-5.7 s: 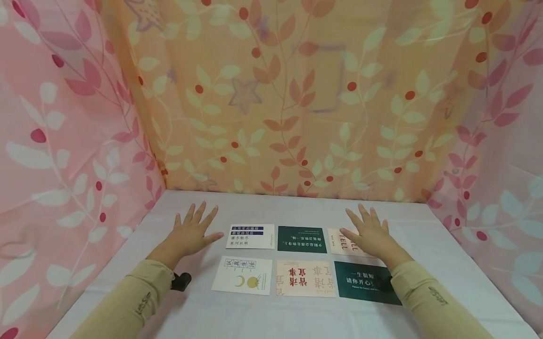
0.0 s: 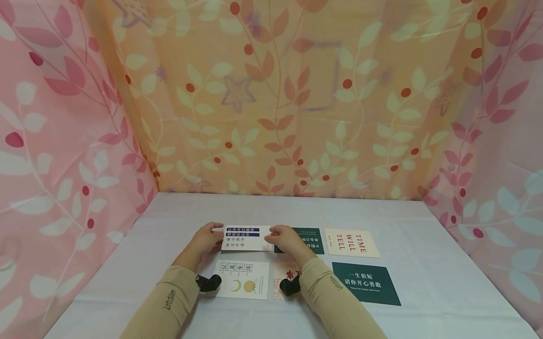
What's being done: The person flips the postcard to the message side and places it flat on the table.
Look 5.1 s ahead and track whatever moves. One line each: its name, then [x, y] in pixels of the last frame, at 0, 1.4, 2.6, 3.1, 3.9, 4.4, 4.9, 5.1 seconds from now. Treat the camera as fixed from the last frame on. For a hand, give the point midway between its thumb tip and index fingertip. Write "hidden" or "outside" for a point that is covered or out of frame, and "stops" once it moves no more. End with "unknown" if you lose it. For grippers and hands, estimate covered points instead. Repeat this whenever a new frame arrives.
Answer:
white postcard with blue stripes: [246, 238] [245, 237] [249, 233] [248, 231] [248, 229] stops
right hand: [266, 236] [268, 236] [271, 234] [271, 230] [272, 228] [271, 226] stops

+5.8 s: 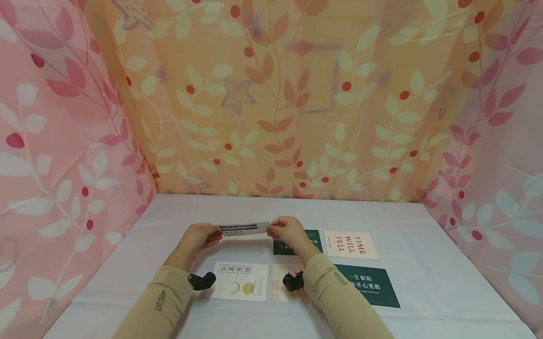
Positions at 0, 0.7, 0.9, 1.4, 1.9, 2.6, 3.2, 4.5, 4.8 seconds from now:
right hand: [268, 229] [268, 228] [268, 229] [267, 230] [268, 231] [269, 232] [269, 235] [269, 238] [268, 240]

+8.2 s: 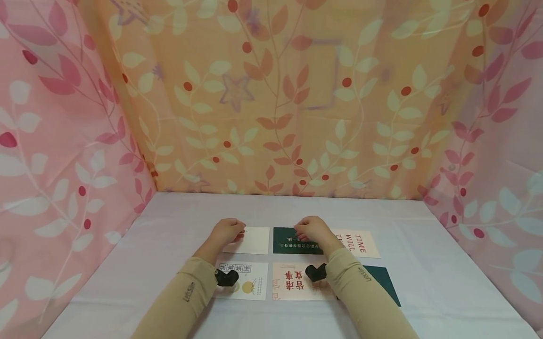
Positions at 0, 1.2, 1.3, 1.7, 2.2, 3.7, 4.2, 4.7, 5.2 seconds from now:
left hand: [243, 228] [264, 228] [265, 229] [268, 230] [268, 231] [269, 230] [269, 229] [271, 231] [273, 233]
right hand: [294, 229] [318, 230] [319, 231] stops

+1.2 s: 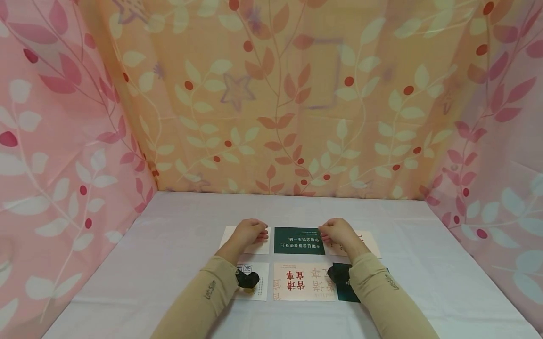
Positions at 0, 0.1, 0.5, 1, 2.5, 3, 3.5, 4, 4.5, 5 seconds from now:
left hand: [264, 228] [266, 229] [269, 230] [269, 231] [270, 230] [270, 228] [272, 230] stops

